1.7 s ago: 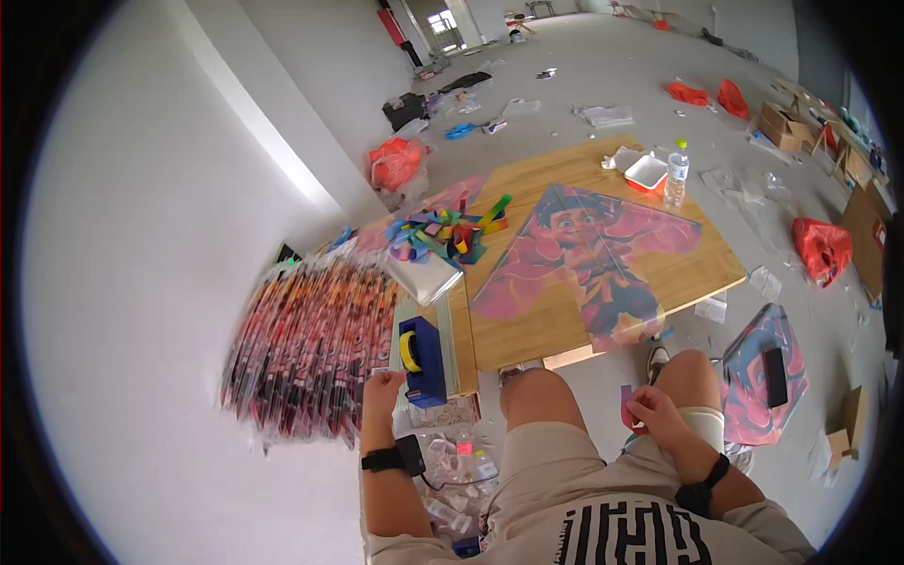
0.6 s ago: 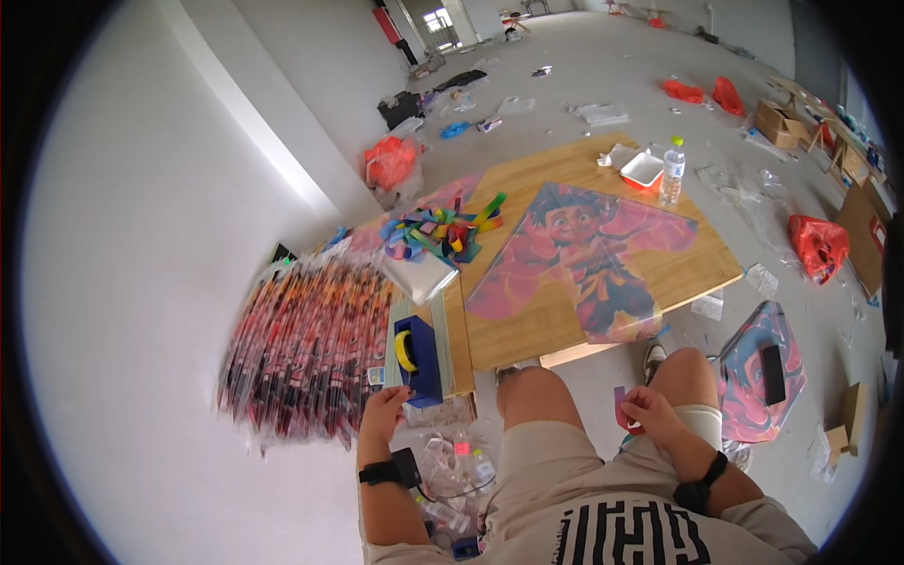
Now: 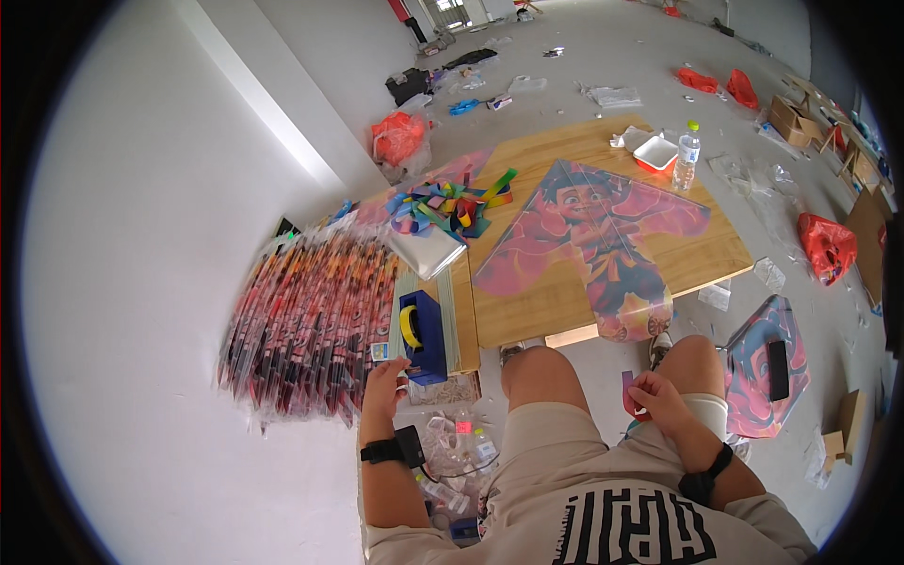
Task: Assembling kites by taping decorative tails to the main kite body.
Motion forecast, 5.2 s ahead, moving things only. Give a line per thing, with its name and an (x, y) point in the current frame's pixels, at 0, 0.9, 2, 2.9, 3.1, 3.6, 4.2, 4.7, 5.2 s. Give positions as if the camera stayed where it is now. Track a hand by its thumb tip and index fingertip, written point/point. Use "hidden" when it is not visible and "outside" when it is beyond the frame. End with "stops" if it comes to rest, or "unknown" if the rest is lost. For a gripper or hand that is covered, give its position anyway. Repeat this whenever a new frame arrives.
rainbow ribbon tail with purple end: (629, 393) (627, 393) (630, 397) (474, 392) (467, 393) (442, 365) (443, 366) (564, 379) (605, 397)
left hand: (399, 357)/(406, 363) (402, 376)/(400, 374) (383, 372)/(378, 360) (424, 385)/(421, 379) (431, 387)/(426, 381) (428, 394)/(424, 389) (425, 383)/(428, 386) (422, 388)/(427, 399) (423, 401)/(415, 403)
right hand: (632, 390)/(633, 393) (630, 391)/(631, 393) (632, 396)/(634, 396) (441, 373)/(447, 378) (434, 375)/(444, 382) (434, 377)/(443, 383) (440, 375)/(443, 384) (577, 344)/(570, 352) (612, 359)/(607, 363)

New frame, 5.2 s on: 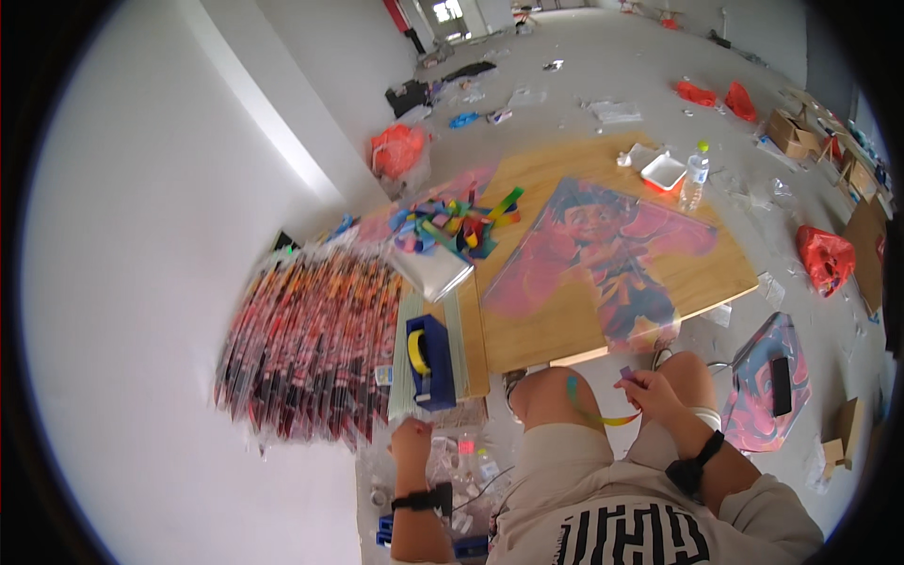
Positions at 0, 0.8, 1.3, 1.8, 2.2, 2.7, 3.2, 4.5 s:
rainbow ribbon tail with purple end: (616, 421) (683, 438) (665, 446) (656, 460) (662, 464) (655, 447) (662, 406) (644, 420)
piece of clear tape: hidden (647, 412) (636, 428) (630, 417) (628, 416) (626, 411) (623, 406) (635, 418)
left hand: (430, 426)/(421, 428) (639, 420)/(632, 415) (627, 431)/(622, 413) (623, 434)/(621, 410) (628, 428)/(620, 401) (632, 436)/(624, 423) (604, 422)/(605, 410) (631, 420)/(623, 419)
right hand: (624, 383)/(618, 387) (674, 450)/(661, 446) (661, 452)/(644, 455) (654, 446)/(640, 451) (656, 452)/(640, 455) (653, 455)/(639, 453) (657, 419)/(645, 423) (642, 433)/(624, 439)

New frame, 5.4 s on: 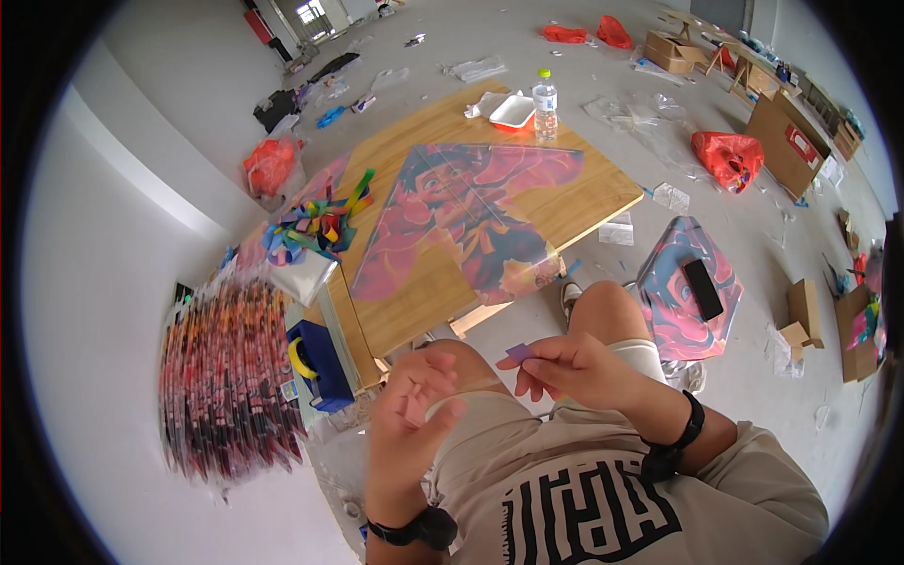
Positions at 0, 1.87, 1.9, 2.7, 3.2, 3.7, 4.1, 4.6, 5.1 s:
rainbow ribbon tail with purple end: (520, 355) (511, 385) (511, 383) (512, 364) (506, 358) (505, 361) (503, 366) (505, 386) (508, 382)
piece of clear tape: hidden (463, 386) (451, 385) (503, 357) (500, 352) (498, 354) (496, 358) hidden hidden
left hand: (463, 401)/(447, 390) (451, 387)/(438, 365) (450, 389)/(431, 361) (491, 388)/(498, 352) (477, 383)/(488, 349) (479, 383)/(486, 347) (487, 384)/(489, 356) (497, 381)/(455, 339) (510, 389)/(473, 338)
right hand: (529, 368)/(515, 381) (524, 399)/(514, 396) (524, 395)/(514, 392) (521, 371)/(525, 376) (520, 369)/(524, 376) (521, 371)/(522, 376) (516, 377)/(516, 371) (512, 392)/(512, 391) (502, 373)/(506, 359)

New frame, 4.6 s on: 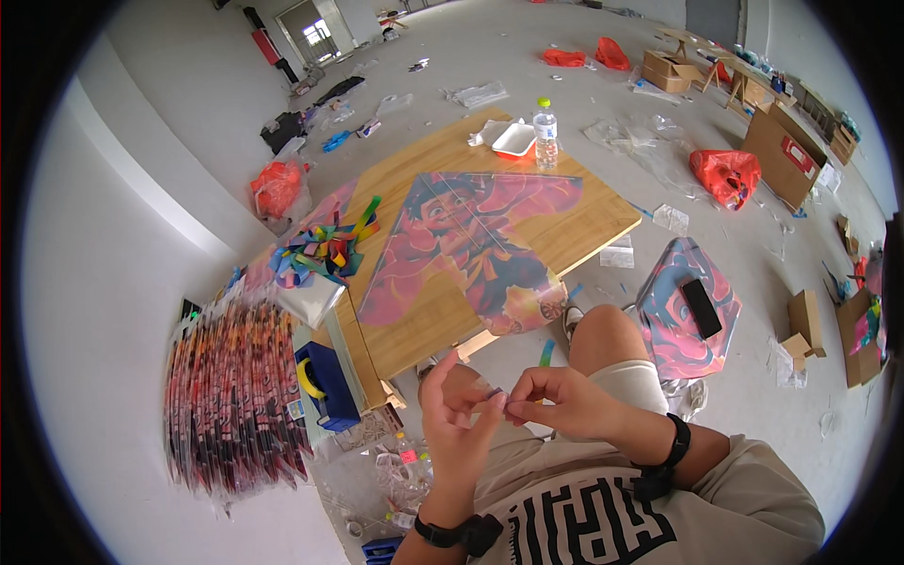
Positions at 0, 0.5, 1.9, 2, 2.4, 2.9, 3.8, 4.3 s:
rainbow ribbon tail with purple end: (507, 405) (508, 402) (390, 340) (389, 341) (396, 338) (405, 336) stops
left hand: (500, 400)/(460, 361) (512, 407)/(476, 361) (422, 367)/(432, 371) (423, 368)/(432, 372) (431, 366)/(439, 373) (439, 366)/(442, 372) (429, 368)/(439, 373) (427, 367)/(438, 373)
right hand: (514, 411)/(514, 409) (504, 392)/(507, 379) (384, 305)/(376, 290) (382, 308)/(374, 293) (395, 306)/(389, 291) (405, 303)/(401, 289) (404, 312)/(407, 301) (402, 313)/(407, 306)

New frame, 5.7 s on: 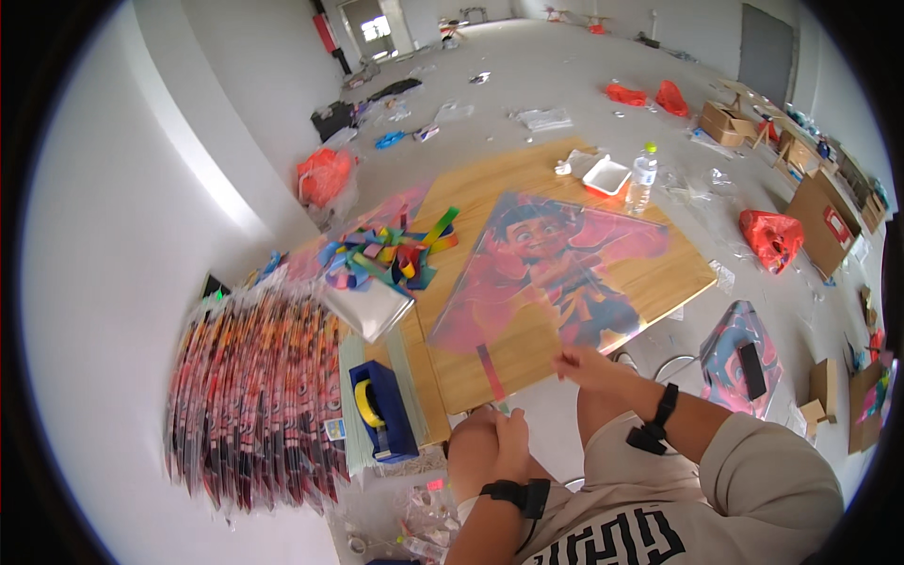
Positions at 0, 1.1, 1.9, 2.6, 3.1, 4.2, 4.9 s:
rainbow ribbon tail with purple end: (492, 376) (473, 372) stops
left hand: (517, 404)/(512, 399) (552, 416)/(546, 400) (572, 312)/(553, 289) (639, 380)/(637, 365) (502, 409)/(502, 402) (455, 361)/(451, 359) (403, 305)/(398, 300)
right hand: (554, 367)/(554, 368) (566, 450)/(558, 452) (583, 460)/(576, 461) (576, 437)/(571, 443) (598, 430)/(592, 435) (578, 443)/(574, 448) (580, 437)/(576, 444)

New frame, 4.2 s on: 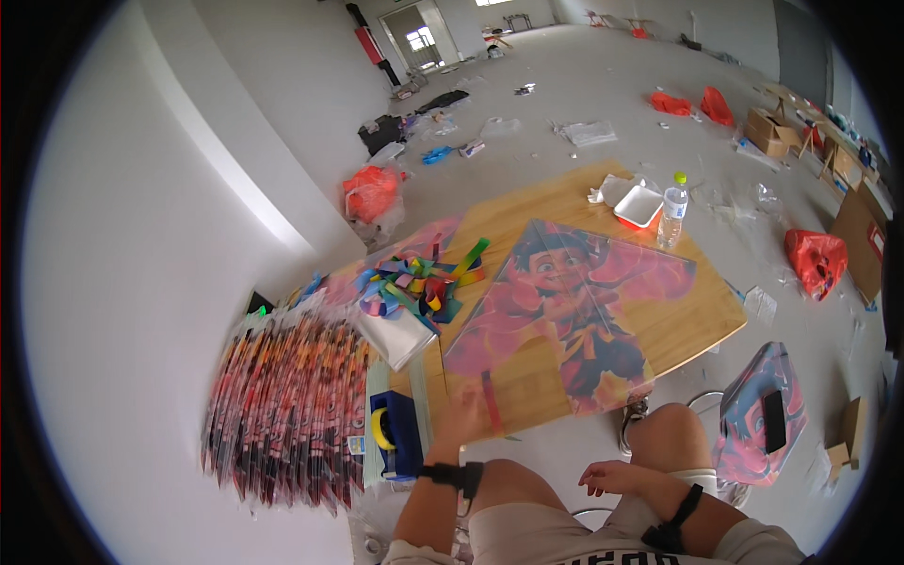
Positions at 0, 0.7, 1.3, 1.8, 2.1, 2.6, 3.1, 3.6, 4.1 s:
rainbow ribbon tail with blue end: hidden hidden (420, 322) (419, 320) (410, 310) (362, 295) (299, 297) (466, 516) (589, 522)
left hand: (477, 391)/(475, 387) (436, 331)/(432, 326) (418, 323)/(415, 322) (425, 322)/(412, 329) (413, 309)/(406, 316) (351, 297)/(353, 298) (272, 311)/(278, 316) (560, 538)/(548, 540) (580, 543)/(577, 518)
right hand: (585, 482)/(581, 486) (585, 478)/(582, 483) (584, 477)/(580, 482) (583, 477)/(578, 481) (581, 478)/(577, 481) (578, 476)/(576, 480) (578, 477)/(575, 479) (587, 548)/(597, 534) (596, 525)/(594, 516)

